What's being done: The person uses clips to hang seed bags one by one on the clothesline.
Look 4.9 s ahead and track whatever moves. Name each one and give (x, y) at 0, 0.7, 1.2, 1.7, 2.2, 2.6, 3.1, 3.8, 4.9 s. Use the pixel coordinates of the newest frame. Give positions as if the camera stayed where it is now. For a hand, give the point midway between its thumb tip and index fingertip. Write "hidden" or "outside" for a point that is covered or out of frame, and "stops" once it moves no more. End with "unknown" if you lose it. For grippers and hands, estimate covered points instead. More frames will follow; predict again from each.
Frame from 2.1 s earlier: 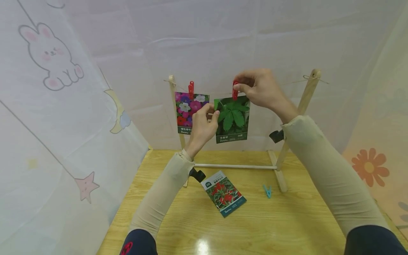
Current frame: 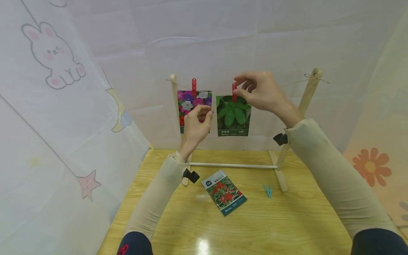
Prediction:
left hand: (217, 110) (213, 119) (212, 125) (212, 133) (211, 138) (211, 143) (213, 151) (215, 162) (214, 178)
right hand: (239, 85) (247, 98) (252, 112) (261, 124) (265, 134) (269, 140) (273, 151) (278, 162) (276, 180)

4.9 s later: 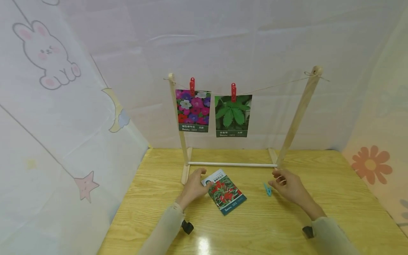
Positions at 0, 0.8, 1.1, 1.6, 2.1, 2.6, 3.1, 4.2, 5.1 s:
red flower seed packet: (224, 192) (224, 192) (224, 191) (224, 190) (223, 189) (223, 188) (224, 184) (228, 170) (238, 161)
blue clip: (268, 190) (268, 190) (268, 189) (267, 186) (268, 185) (271, 182) (274, 180) (285, 166) (291, 157)
left hand: (213, 178) (215, 183) (214, 184) (212, 182) (212, 180) (211, 175) (214, 171) (220, 159) (231, 149)
right hand: (276, 179) (274, 187) (273, 188) (270, 190) (272, 192) (274, 186) (276, 178) (289, 163) (295, 154)

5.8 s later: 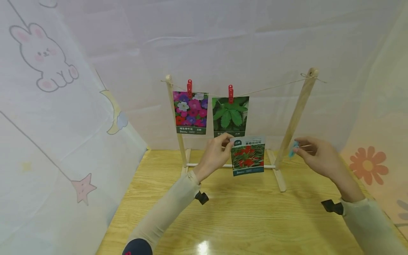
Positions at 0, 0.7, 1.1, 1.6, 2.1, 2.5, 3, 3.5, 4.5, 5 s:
red flower seed packet: (248, 156) (257, 143) (261, 135) (262, 130) (265, 127) (267, 125) (270, 124) (273, 123) (274, 120) (274, 118)
blue clip: (294, 149) (297, 130) (297, 119) (298, 103) (298, 98) (295, 95) (293, 93) (291, 88) (289, 79) (286, 81)
left hand: (239, 142) (247, 128) (251, 120) (252, 113) (254, 110) (257, 109) (261, 107) (264, 106) (264, 102) (263, 100)
right hand: (299, 144) (303, 125) (304, 114) (306, 98) (305, 90) (303, 87) (302, 84) (300, 80) (298, 72) (295, 73)

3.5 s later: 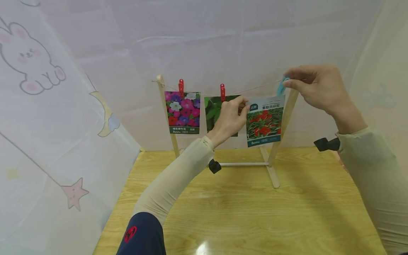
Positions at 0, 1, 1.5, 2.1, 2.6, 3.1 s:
blue clip: (282, 86) (279, 78) (276, 79) (274, 82) (272, 85) (271, 87)
right hand: (290, 78) (288, 70) (284, 71) (281, 74) (278, 76) (276, 79)

